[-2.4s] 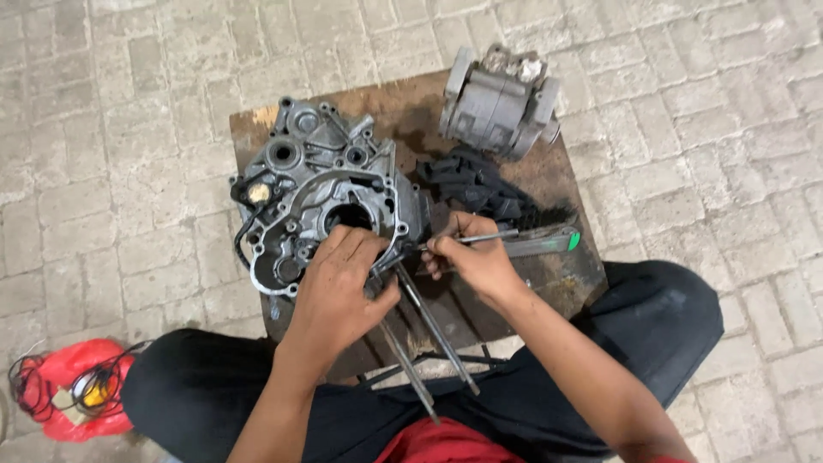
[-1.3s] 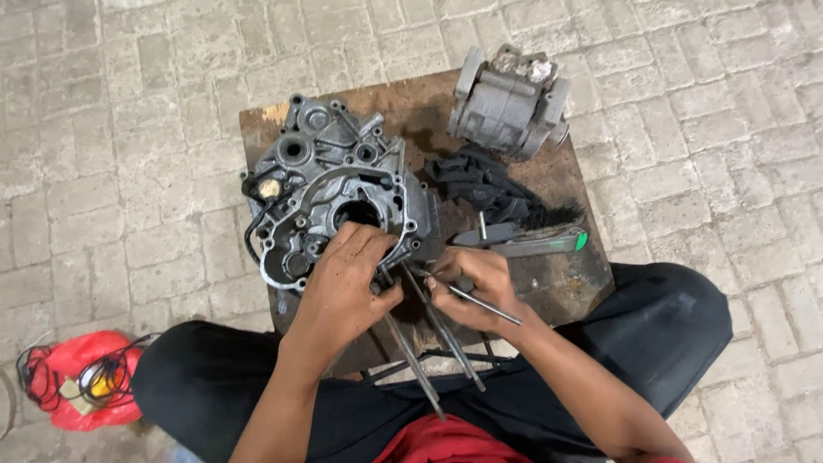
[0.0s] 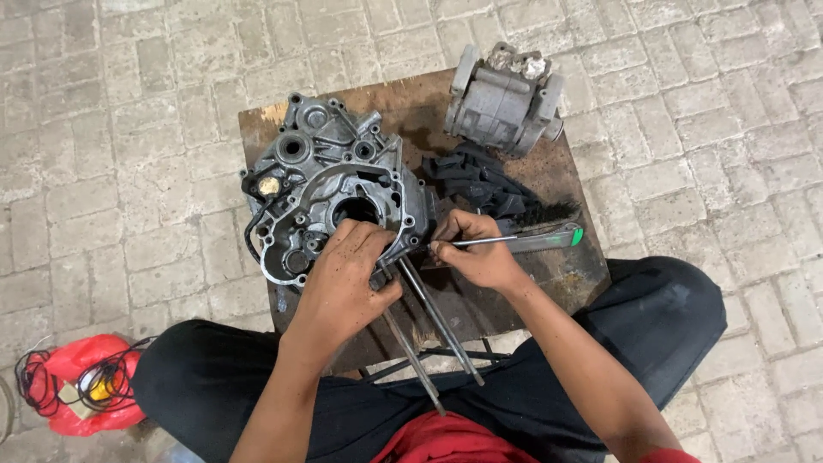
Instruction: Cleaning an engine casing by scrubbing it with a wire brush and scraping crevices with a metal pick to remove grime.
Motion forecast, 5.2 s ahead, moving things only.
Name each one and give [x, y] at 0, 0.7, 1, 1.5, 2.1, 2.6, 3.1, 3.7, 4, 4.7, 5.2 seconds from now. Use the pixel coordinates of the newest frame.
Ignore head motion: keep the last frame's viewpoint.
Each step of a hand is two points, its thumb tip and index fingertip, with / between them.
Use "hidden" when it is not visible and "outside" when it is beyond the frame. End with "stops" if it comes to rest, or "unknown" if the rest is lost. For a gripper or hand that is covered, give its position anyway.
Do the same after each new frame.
thin metal pick: [468, 242] [463, 243] [460, 256] [464, 255] [453, 260] [431, 288] [458, 265] [430, 291] [433, 303] [457, 276] [449, 290]
left hand: [397, 278]/[394, 238] [393, 274]/[394, 237] [395, 277]/[393, 237] [391, 278]/[392, 238] [403, 272]/[394, 235] [399, 278]/[394, 237] [396, 283]/[381, 191] stops
right hand: [435, 245]/[446, 251] [425, 247]/[437, 249] [419, 254]/[434, 257] [421, 244]/[434, 247] [410, 255]/[424, 259] [391, 278]/[410, 283] [414, 251]/[425, 255] [390, 280]/[406, 286] [389, 285]/[409, 293] [416, 246]/[431, 257] [416, 246]/[425, 261]

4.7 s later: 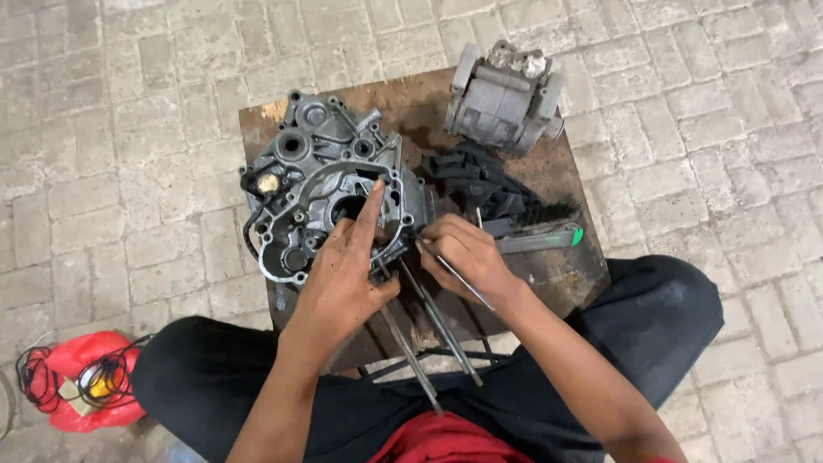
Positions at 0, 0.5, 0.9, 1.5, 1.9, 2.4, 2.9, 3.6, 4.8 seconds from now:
thin metal pick: [455, 273] [448, 287] [453, 279] [461, 242] [474, 262] [454, 272] [440, 285] [451, 251] [437, 299]
left hand: [396, 277]/[376, 183] [396, 279]/[379, 183] [395, 286]/[381, 188] [391, 288]/[382, 191] [392, 286]/[386, 197] [379, 269]/[394, 236] [376, 268]/[391, 241] stops
right hand: [415, 243]/[429, 254] [414, 243]/[424, 258] [412, 248]/[421, 258] [424, 243]/[422, 249] [466, 243]/[435, 254] [448, 254]/[445, 288] [421, 273]/[427, 293] [437, 248]/[441, 260] [415, 294]/[429, 298]

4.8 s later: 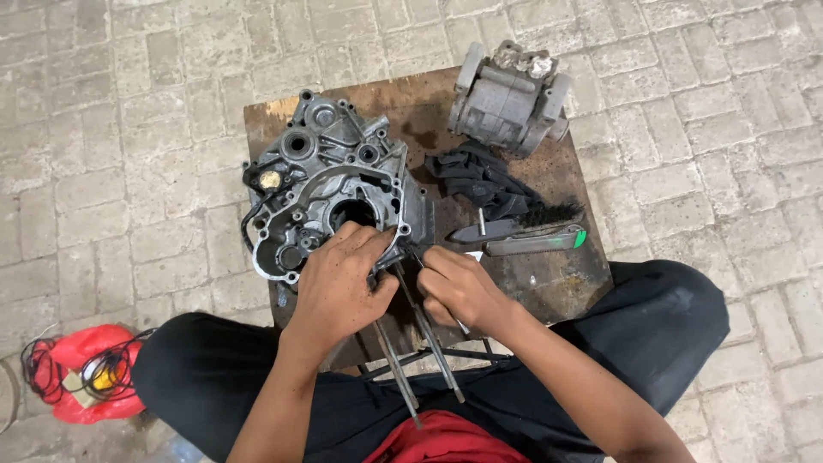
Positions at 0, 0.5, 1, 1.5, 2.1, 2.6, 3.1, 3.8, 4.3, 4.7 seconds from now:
thin metal pick: [441, 296] [492, 236] [570, 233] [590, 201] [587, 179] [596, 179] [591, 175] [584, 175] [584, 170] [610, 167]
left hand: [382, 270]/[392, 239] [396, 267]/[396, 230] [477, 280]/[475, 264] [481, 288]/[468, 229] [473, 295]/[466, 223] [469, 293]/[464, 218] [466, 293]/[464, 218] [463, 302]/[465, 222] stops
right hand: [418, 290]/[433, 295] [504, 228]/[499, 241] [608, 219]/[575, 233] [560, 201]/[559, 198] [571, 185]/[575, 178] [582, 188]/[591, 177] [571, 192]/[578, 183] [576, 183]/[591, 174] [564, 191]/[574, 181] [594, 180]/[607, 168]

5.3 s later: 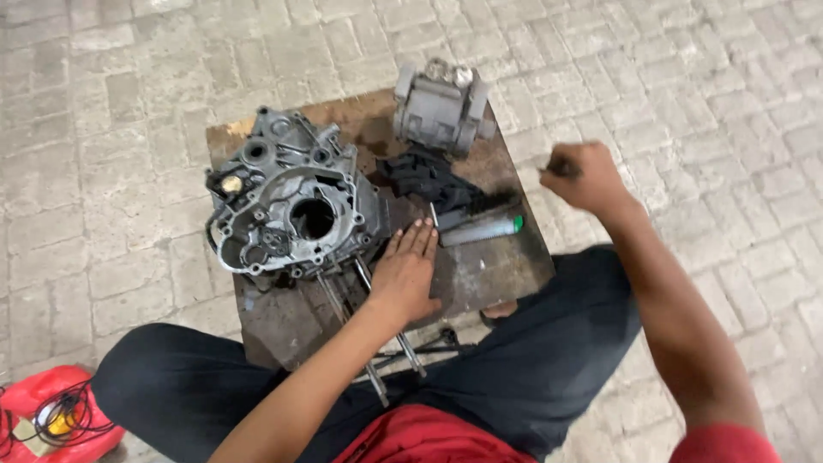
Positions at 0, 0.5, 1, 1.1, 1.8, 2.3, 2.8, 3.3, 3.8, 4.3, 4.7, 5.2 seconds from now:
grey metal engine casing with long studs: [297, 199] [297, 199] [297, 199] [297, 199] [288, 217] [292, 207] [284, 203] stops
thin metal pick: [558, 170] [521, 190] [497, 190] [471, 197] [432, 244] [462, 233] [412, 278] [416, 256] [433, 250] [423, 252] [422, 250] [415, 280]
left hand: [434, 305]/[429, 232] [438, 301]/[430, 230] [443, 298]/[439, 245] [427, 282]/[413, 292] [358, 258]/[336, 261] [335, 248]/[312, 275] [325, 246]/[305, 278] stops
right hand: [542, 181]/[552, 172] [506, 206]/[510, 195] [465, 188]/[465, 183] [441, 201]/[446, 189] [405, 235]/[404, 237] [440, 224]/[443, 225] [381, 268]/[397, 277] [400, 244]/[406, 260] [410, 240]/[412, 258] [403, 248]/[411, 263] [402, 241]/[410, 257] [387, 276]/[398, 285]

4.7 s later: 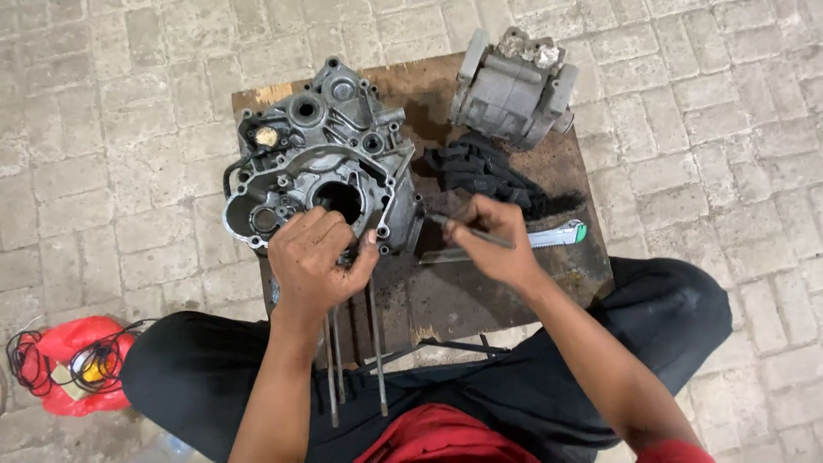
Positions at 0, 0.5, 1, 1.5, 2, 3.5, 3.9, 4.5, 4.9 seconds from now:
thin metal pick: [471, 230] [461, 265] [460, 264] [457, 283] [462, 264] [471, 256] [483, 244] [466, 256] [470, 264]
right hand: [449, 219]/[455, 237] [431, 258]/[441, 268] [429, 258]/[435, 268] [421, 280]/[434, 287] [435, 260]/[443, 267] [442, 258]/[446, 270] [451, 231]/[456, 246] [441, 250]/[447, 267] [433, 260]/[445, 268]

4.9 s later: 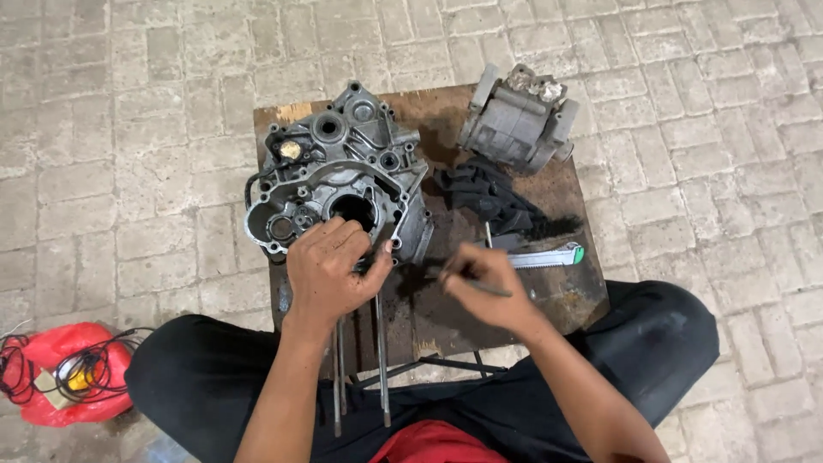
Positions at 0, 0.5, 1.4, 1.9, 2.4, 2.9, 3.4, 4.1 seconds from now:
thin metal pick: [473, 283] [461, 284] [590, 223] [596, 194] [557, 195] [594, 168] [559, 186] [551, 187]
left hand: [384, 233]/[361, 262] [383, 230]/[361, 260] [504, 321]/[502, 258] [504, 300]/[488, 237] [490, 281]/[480, 225] stops
right hand: [439, 277]/[449, 286] [430, 274]/[434, 283] [566, 219]/[567, 222] [578, 191]/[590, 195] [532, 200]/[548, 195] [583, 168]/[598, 169] [535, 192]/[539, 193] [538, 191]/[537, 192]

